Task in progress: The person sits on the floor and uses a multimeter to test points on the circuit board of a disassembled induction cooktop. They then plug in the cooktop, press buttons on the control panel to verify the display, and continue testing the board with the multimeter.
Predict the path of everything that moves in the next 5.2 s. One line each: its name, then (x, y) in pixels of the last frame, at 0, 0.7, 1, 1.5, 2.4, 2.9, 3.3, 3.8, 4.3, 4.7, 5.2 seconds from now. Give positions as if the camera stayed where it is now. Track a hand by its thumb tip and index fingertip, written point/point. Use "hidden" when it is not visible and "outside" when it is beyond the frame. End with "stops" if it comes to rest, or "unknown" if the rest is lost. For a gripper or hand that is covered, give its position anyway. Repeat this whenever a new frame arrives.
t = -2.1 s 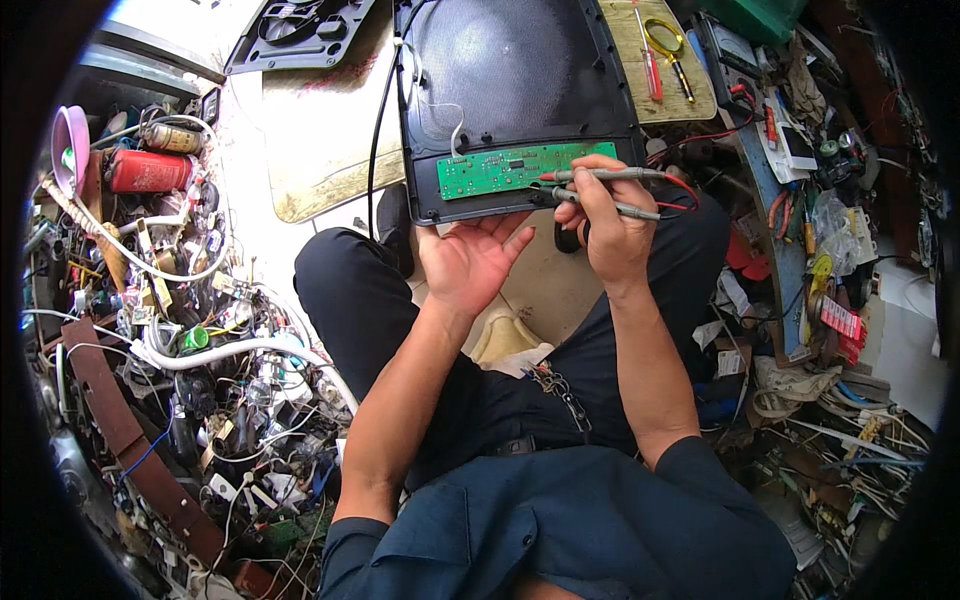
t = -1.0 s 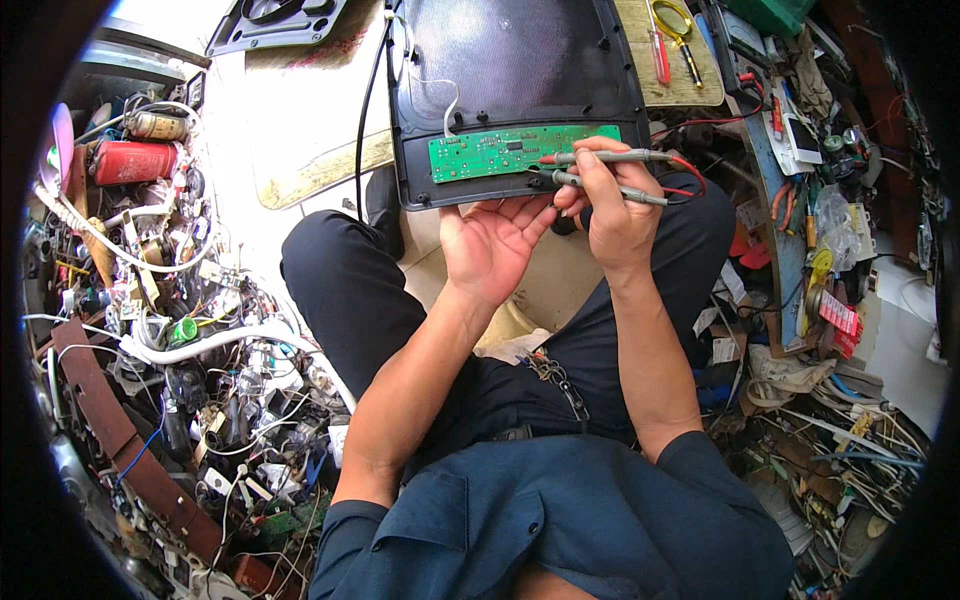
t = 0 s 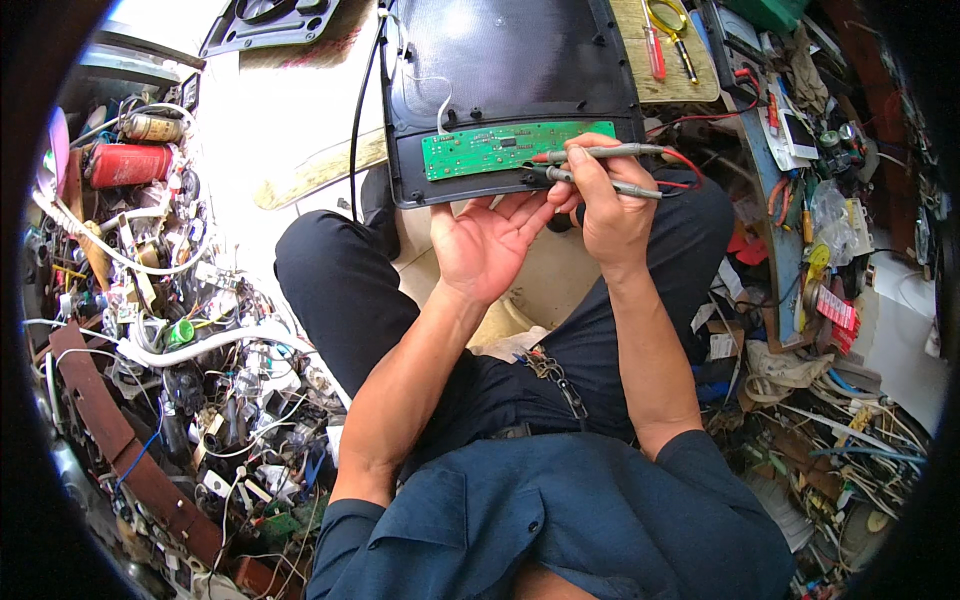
pair of red and black multimeter probes: (598, 167) (586, 168) (589, 169) (592, 166) (621, 167) stops
left hand: (440, 175)/(517, 158) (431, 180)/(497, 163) (431, 178)/(500, 162) (440, 177)/(506, 162) (484, 162)/(546, 148) (478, 166)/(539, 152) (475, 165)/(539, 151) (471, 164)/(540, 150) stops
right hand: (580, 151)/(567, 146) (566, 155)/(555, 157) (567, 154)/(556, 156) (570, 153)/(558, 148) (611, 150)/(596, 142) stops

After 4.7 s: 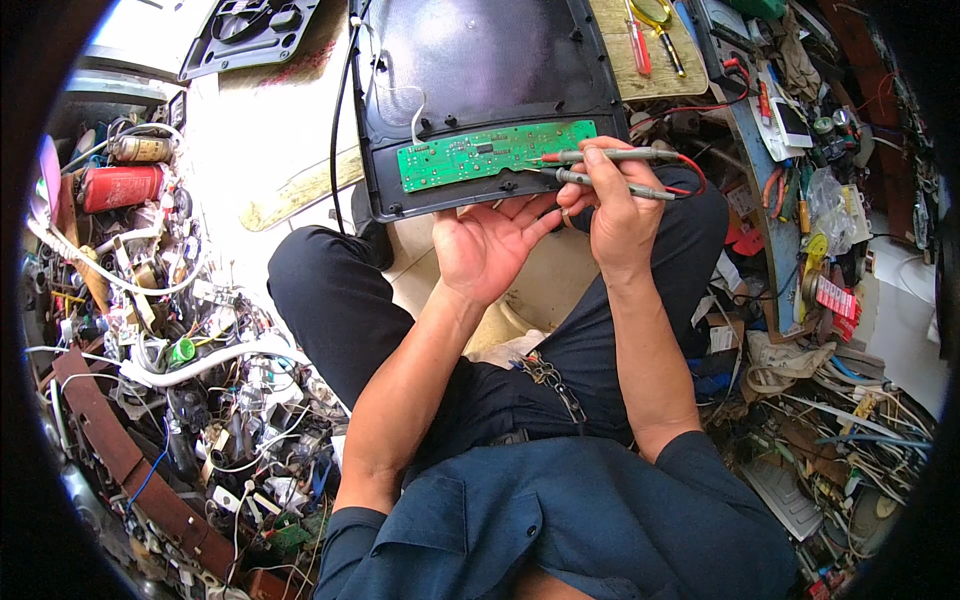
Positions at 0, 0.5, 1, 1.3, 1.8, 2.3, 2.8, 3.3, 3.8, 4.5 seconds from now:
pair of red and black multimeter probes: (610, 169) (609, 169) (604, 170) (603, 170) (604, 172) (599, 174) (642, 176) (626, 173) stops
right hand: (597, 151)/(580, 145) (594, 152)/(578, 147) (587, 154)/(572, 151) (586, 155)/(572, 154) (583, 156)/(569, 158) (581, 157)/(567, 151) (635, 157)/(619, 147) (613, 155)/(598, 146) stops

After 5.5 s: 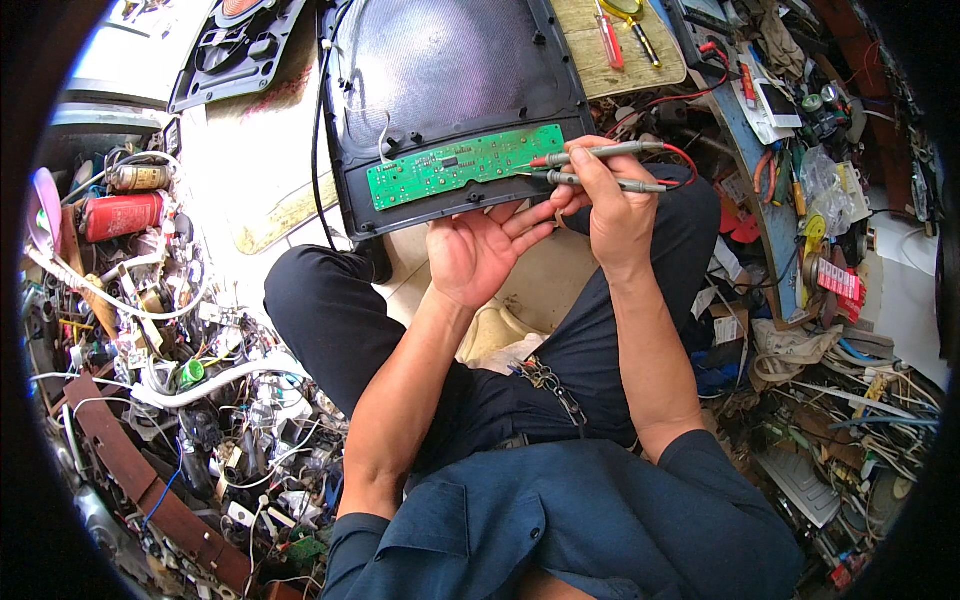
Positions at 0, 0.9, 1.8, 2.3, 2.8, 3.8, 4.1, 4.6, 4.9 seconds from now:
pair of red and black multimeter probes: (600, 168) (599, 173) (592, 171) (621, 176) (618, 171) (616, 173) stops
right hand: (583, 151)/(568, 146) (579, 155)/(564, 156) (570, 157)/(553, 155) (609, 157)/(592, 152) (607, 154)/(592, 147) (599, 156)/(585, 151) (597, 156)/(584, 151) (592, 159)/(577, 158) (589, 163)/(575, 162)

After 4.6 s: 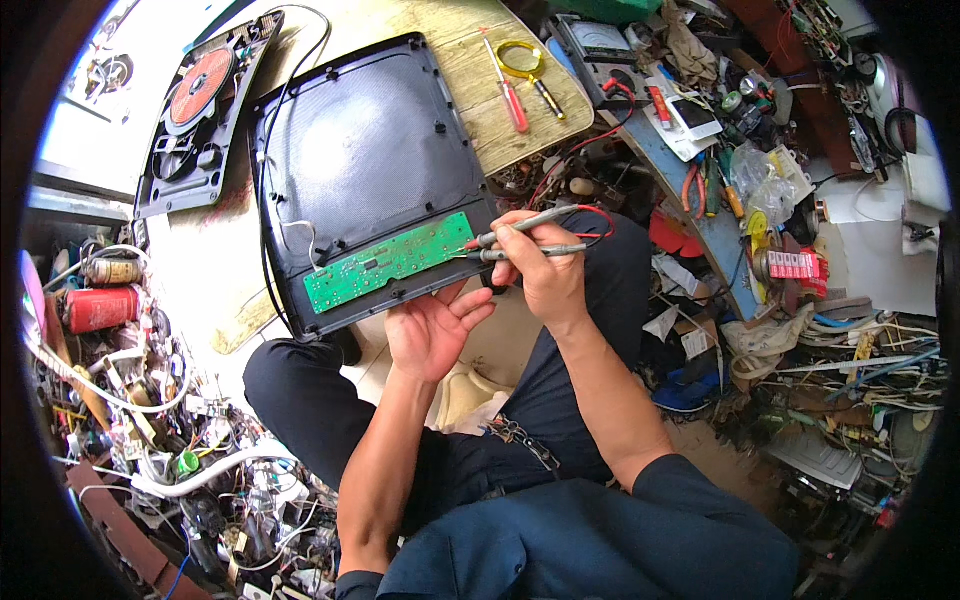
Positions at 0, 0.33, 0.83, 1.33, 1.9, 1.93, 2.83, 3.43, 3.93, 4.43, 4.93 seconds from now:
pair of red and black multimeter probes: (526, 238) (526, 240) (533, 239) (552, 233) (552, 232) (551, 232) (548, 230) (542, 233) stops
left hand: (393, 273)/(449, 251) (390, 274)/(445, 249) (392, 275)/(445, 254) (407, 266)/(464, 249) stops
right hand: (506, 228)/(494, 229) (504, 233)/(493, 234) (519, 228)/(505, 225) (541, 218)/(527, 214) (540, 217)/(526, 214) (540, 217)/(526, 214) (536, 217)/(521, 219) (527, 221)/(515, 219) stops

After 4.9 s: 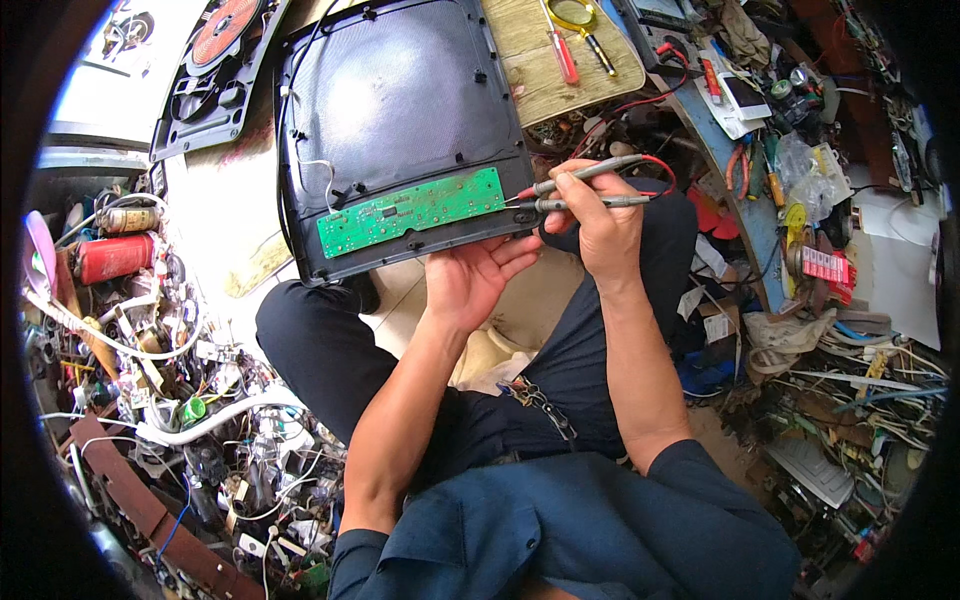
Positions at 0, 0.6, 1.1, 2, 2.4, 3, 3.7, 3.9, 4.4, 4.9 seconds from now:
black cooktop cover with green circuit board: (393, 130) (394, 130) (393, 133) (394, 123) (395, 123) (397, 124) (352, 45) (301, 88) (283, 96) (409, 83)
pair of red and black multimeter probes: (583, 189) (585, 185) (584, 188) (581, 187) (581, 187) (583, 189) (660, 197) (651, 203) (639, 201) (667, 197)
left hand: (442, 212)/(505, 203) (468, 243)/(489, 215) (466, 223)/(492, 207) (471, 227)/(491, 208) (470, 227)/(491, 208) (468, 223)/(493, 207) (359, 273)/(405, 159) (308, 287)/(353, 170) (285, 301)/(315, 230) (433, 241)/(473, 184)
right hand: (567, 176)/(554, 175) (569, 174)/(553, 172) (569, 173)/(551, 176) (564, 175)/(549, 176) (563, 176)/(548, 175) (574, 173)/(557, 173) (680, 181)/(654, 170) (670, 181)/(644, 172) (646, 182)/(620, 177) (683, 180)/(660, 167)

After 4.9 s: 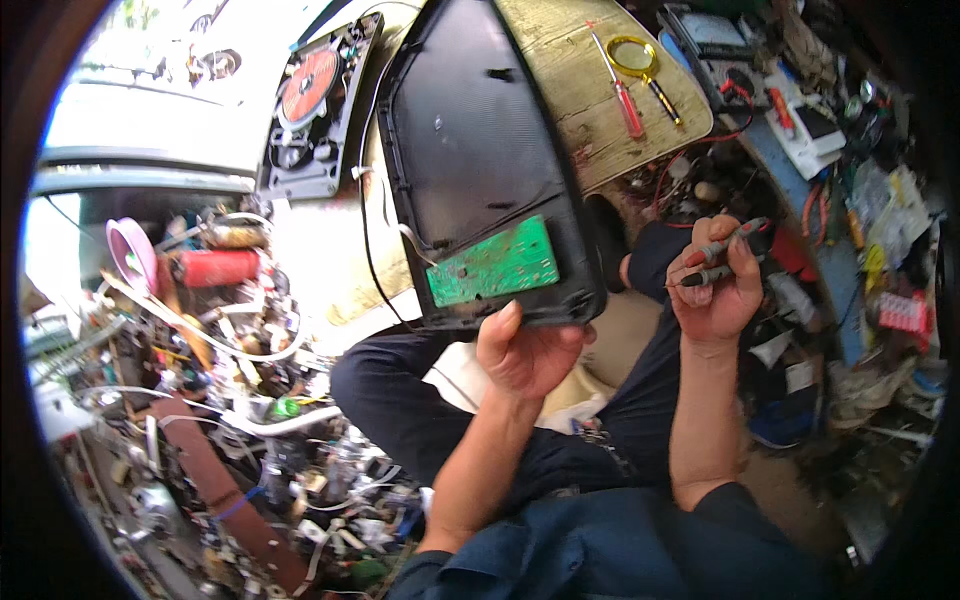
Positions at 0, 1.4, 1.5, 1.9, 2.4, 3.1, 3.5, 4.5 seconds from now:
black cooktop cover with green circuit board: (473, 165) (501, 178) (502, 178) (501, 178) (500, 179) (500, 181) (499, 182) (501, 166)
pair of red and black multimeter probes: (725, 259) (665, 222) (664, 222) (663, 219) (662, 221) stops
left hand: (499, 307)/(536, 255) (574, 253)/(602, 236) (575, 254)/(602, 237) (561, 249)/(598, 234) (565, 251)/(597, 235) stops
right hand: (742, 239)/(717, 229) (658, 204)/(646, 195) (657, 203)/(645, 195) (652, 202)/(642, 196) (649, 204)/(639, 198) (647, 204)/(638, 199) (646, 205)/(637, 200) (637, 210)/(626, 211)

